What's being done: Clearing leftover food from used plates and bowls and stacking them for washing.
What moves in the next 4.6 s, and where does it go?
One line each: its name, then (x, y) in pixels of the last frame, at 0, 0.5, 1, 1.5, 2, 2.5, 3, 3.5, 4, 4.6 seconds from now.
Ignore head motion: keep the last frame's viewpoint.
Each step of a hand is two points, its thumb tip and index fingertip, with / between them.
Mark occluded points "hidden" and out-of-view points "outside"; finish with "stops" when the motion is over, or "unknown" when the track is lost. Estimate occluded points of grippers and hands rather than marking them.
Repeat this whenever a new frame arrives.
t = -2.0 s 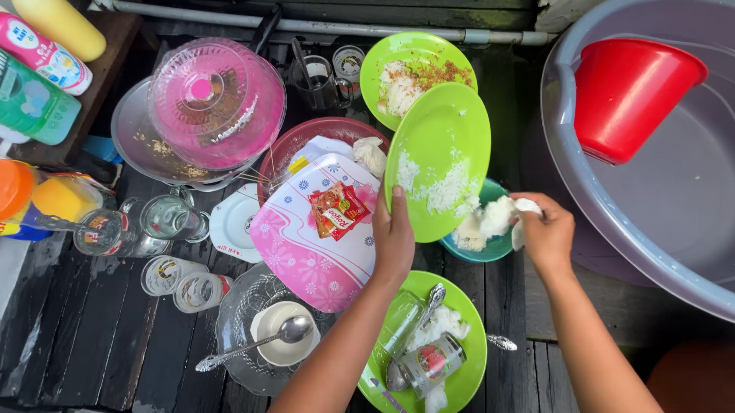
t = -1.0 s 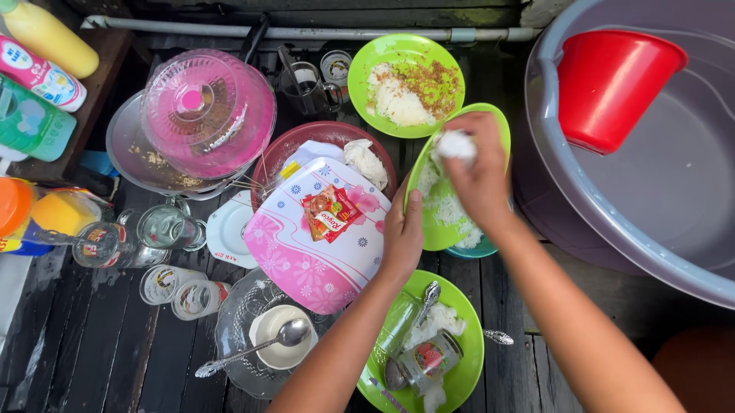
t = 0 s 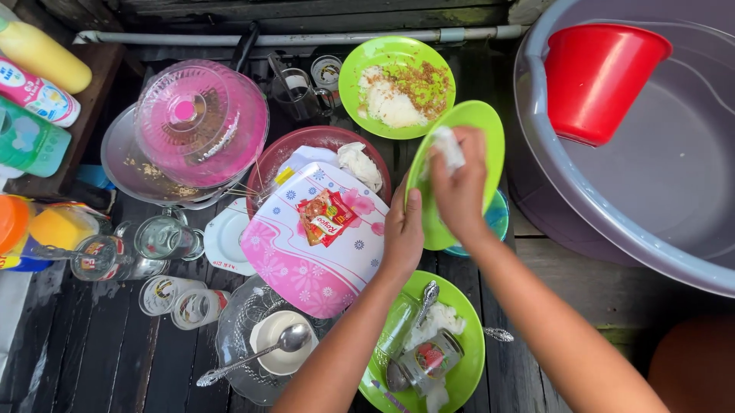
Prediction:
crumpled white tissue: (446, 149) (446, 167) (435, 206) (467, 178) (435, 192) (458, 171) (441, 209) (462, 194) (459, 207) (448, 192)
left hand: (414, 191)/(417, 171) (418, 189)/(422, 168) (409, 186)/(412, 162) (417, 185)/(418, 161) (402, 181)/(406, 161) (406, 178)/(411, 157) (419, 184)/(420, 158) (419, 187)/(423, 165) (413, 186)/(416, 164) (410, 187)/(412, 166)
right hand: (434, 156)/(440, 144) (438, 181)/(443, 159) (435, 213)/(430, 192) (472, 197)/(467, 166) (435, 212)/(429, 189) (458, 198)/(449, 173) (441, 220)/(439, 203) (459, 211)/(457, 189) (459, 219)/(454, 199) (457, 204)/(451, 181)

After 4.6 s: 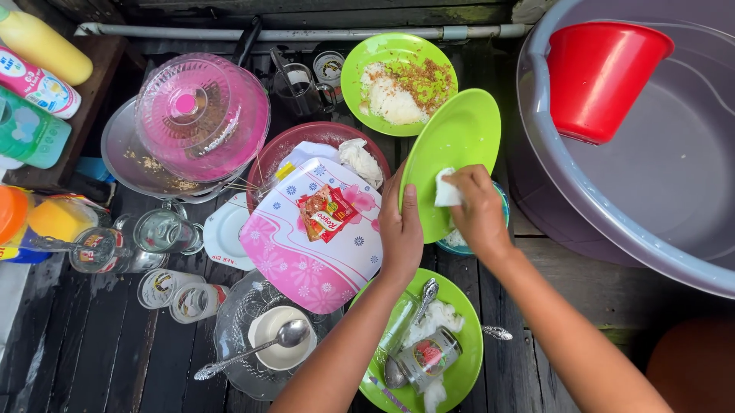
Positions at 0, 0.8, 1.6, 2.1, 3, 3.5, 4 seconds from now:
shallow green plate: (450, 164) (468, 158) (467, 161) (460, 157) (454, 162) (455, 166) (466, 160)
crumpled white tissue: (447, 189) (446, 213) (439, 203) (454, 209) (468, 174) (447, 190) (450, 210)
left hand: (409, 184)/(411, 163) (428, 184)/(431, 157) (425, 190)/(428, 162) (413, 187)/(417, 160) (408, 188)/(409, 163) (415, 196)/(417, 169) (423, 193)/(427, 164)
right hand: (456, 201)/(450, 178) (454, 226)/(444, 201) (449, 204)/(449, 183) (467, 206)/(457, 187) (474, 176)/(473, 161) (463, 189)/(465, 170) (450, 215)/(447, 195)

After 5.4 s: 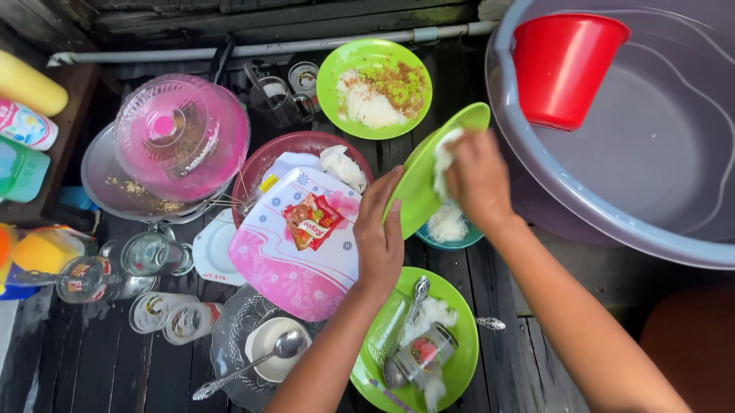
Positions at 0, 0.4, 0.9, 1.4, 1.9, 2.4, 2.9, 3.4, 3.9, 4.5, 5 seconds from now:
shallow green plate: (434, 170) (439, 168) (444, 162) (448, 162) (438, 162) (437, 165) (353, 153) (326, 185) (293, 251) (162, 262) (216, 326)
crumpled white tissue: (446, 159) (460, 158) (434, 180) (445, 212) (450, 176) (436, 188) (467, 180) (467, 189) (473, 197) (478, 231) (421, 259)
pink and white floral square plate: (300, 243) (300, 243) (300, 243) (300, 243) (300, 243) (300, 243) (300, 243) (300, 243) (300, 243) (300, 243) (252, 255)
left hand: (396, 200)/(399, 171) (394, 201)/(399, 173) (399, 198)/(401, 170) (404, 200)/(407, 171) (399, 203)/(403, 172) (396, 203)/(400, 172) (306, 198)/(308, 181) (274, 224)/(278, 205) (233, 246)/(249, 234) (114, 273)/(140, 252) (167, 327)/(183, 309)
right hand: (457, 159)/(456, 141) (470, 155)/(473, 140) (443, 182)/(442, 161) (442, 207)/(447, 194) (455, 187)/(460, 172) (453, 180)/(458, 162) (473, 189)/(464, 179) (468, 181)/(463, 170) (457, 192)/(450, 181) (419, 210)/(433, 216) (388, 235)/(389, 242)

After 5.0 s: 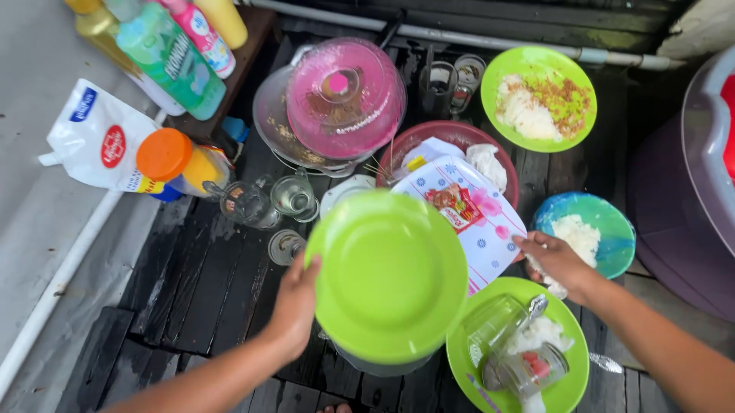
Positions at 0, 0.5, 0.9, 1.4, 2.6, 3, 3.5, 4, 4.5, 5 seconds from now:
shallow green plate: (386, 276) (399, 339) (421, 309) (336, 227) hidden (244, 312) stops
crumpled white tissue: (547, 276) (614, 248) (653, 258) (636, 267) (581, 316) (592, 338) (581, 230) (537, 228) (577, 238) (547, 245)
pink and white floral square plate: (458, 224) (538, 169) (598, 161) (567, 174) (544, 218) (595, 238) (646, 240) (620, 236) (601, 240) (444, 188)
red seasoning sachet: (454, 206) (541, 147) (598, 137) (573, 150) (506, 204) (525, 214) (551, 226) (573, 237) stops
left hand: (315, 261)/(325, 249) (337, 309)/(352, 302) (363, 289)/(373, 280) (271, 247)/(279, 238) unknown
right hand: (517, 242)/(513, 249) (606, 201)/(604, 208) (657, 209)/(654, 214) (636, 221)/(630, 225) (574, 265)/(563, 270) (590, 285)/(580, 288) (582, 240)/(582, 219) (552, 240)/(560, 227) (585, 233)/(587, 223) (561, 238)/(548, 233)

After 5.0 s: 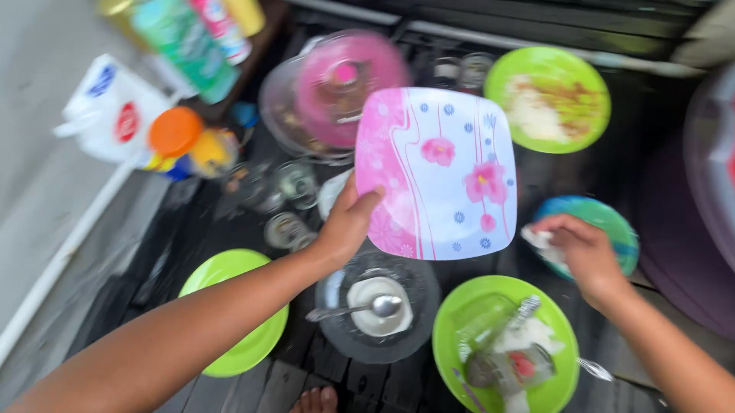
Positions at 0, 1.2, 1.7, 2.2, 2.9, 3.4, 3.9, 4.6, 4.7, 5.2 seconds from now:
shallow green plate: (232, 312) (212, 329) (220, 301) (227, 313) (240, 289) stops
crumpled white tissue: (541, 242) (276, 362) (275, 343) (281, 386) hidden hidden hidden hidden hidden hidden
pink and white floral square plate: (436, 173) outside outside outside (259, 363) stops
clear drinking glass: (485, 320) (485, 320) (485, 320) (485, 320) (485, 320) (478, 311) (454, 264) stops
glass with red print: (521, 367) (521, 367) (521, 367) (521, 367) (521, 367) (502, 360) (535, 273) (500, 252) stops
deep green plate: (505, 348) (505, 348) (505, 348) (505, 348) (505, 348) (505, 348) (505, 348) (505, 348) (505, 348) (490, 344)
large wet tissue wad: (532, 336) (532, 336) (532, 336) (532, 336) (532, 336) (532, 336) (532, 336) (532, 336) (506, 334) (542, 308)
left hand: (379, 194)/(380, 165) outside outside outside (378, 379)/(390, 359) (455, 307)/(491, 293) (443, 259)/(454, 240) (439, 259)/(426, 258) (438, 266)/(425, 270) (435, 365)/(424, 364)
right hand: (555, 235)/(542, 230) (262, 340)/(258, 346) (260, 323)/(260, 331) (267, 361)/(264, 369) (490, 275)/(484, 274) (512, 372)/(485, 356) (529, 308)/(532, 292) (505, 325)/(520, 300) (500, 341)/(515, 311) (484, 411)/(487, 399)

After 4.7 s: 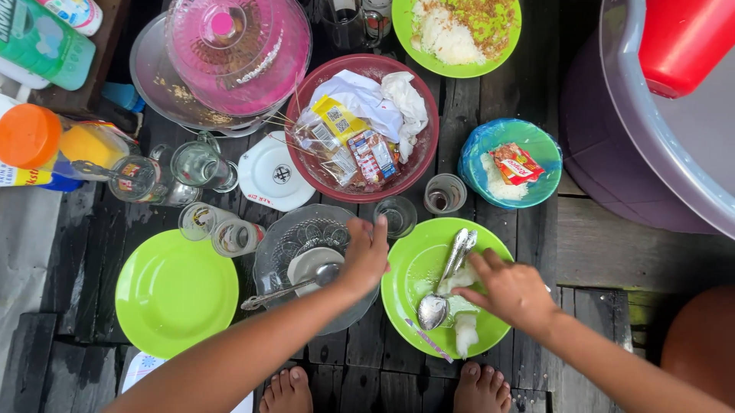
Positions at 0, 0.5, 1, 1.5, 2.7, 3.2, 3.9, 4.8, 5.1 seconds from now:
deep green plate: (449, 288) (451, 290) (448, 301) (489, 287) (470, 126) (478, 89) (486, 80) (408, 113) (366, 124)
pair of metal spoons: (448, 274) (448, 274) (446, 289) (493, 281) (516, 131) (523, 157) (540, 141) (538, 145) (462, 135)
large wet tissue wad: (463, 279) (496, 244) (513, 166) (513, 166) (513, 166) (513, 166) (513, 166) (513, 166) hidden
small wet tissue wad: (465, 333) (465, 333) (466, 348) (505, 336) hidden hidden (525, 184) (553, 197) (491, 173)
thin pink wrapper strip: (428, 340) (428, 340) (427, 355) (453, 347) (453, 201) (475, 160) (483, 156) hidden hidden
left hand: (385, 224)/(372, 231) (400, 322)/(390, 323) (401, 330)/(403, 320) (426, 314)/(429, 303) (417, 180)/(415, 167) (454, 143)/(448, 139) (457, 141)/(448, 129) (377, 167)/(374, 155) (310, 183)/(310, 161)
right hand: (456, 290)/(468, 255) (456, 351)/(458, 338) (475, 359)/(471, 331) (499, 357)/(497, 344) (463, 364)/(469, 359) (552, 177)/(558, 171) (511, 169)/(512, 170) (515, 160)/(543, 134) (461, 160)/(463, 151)

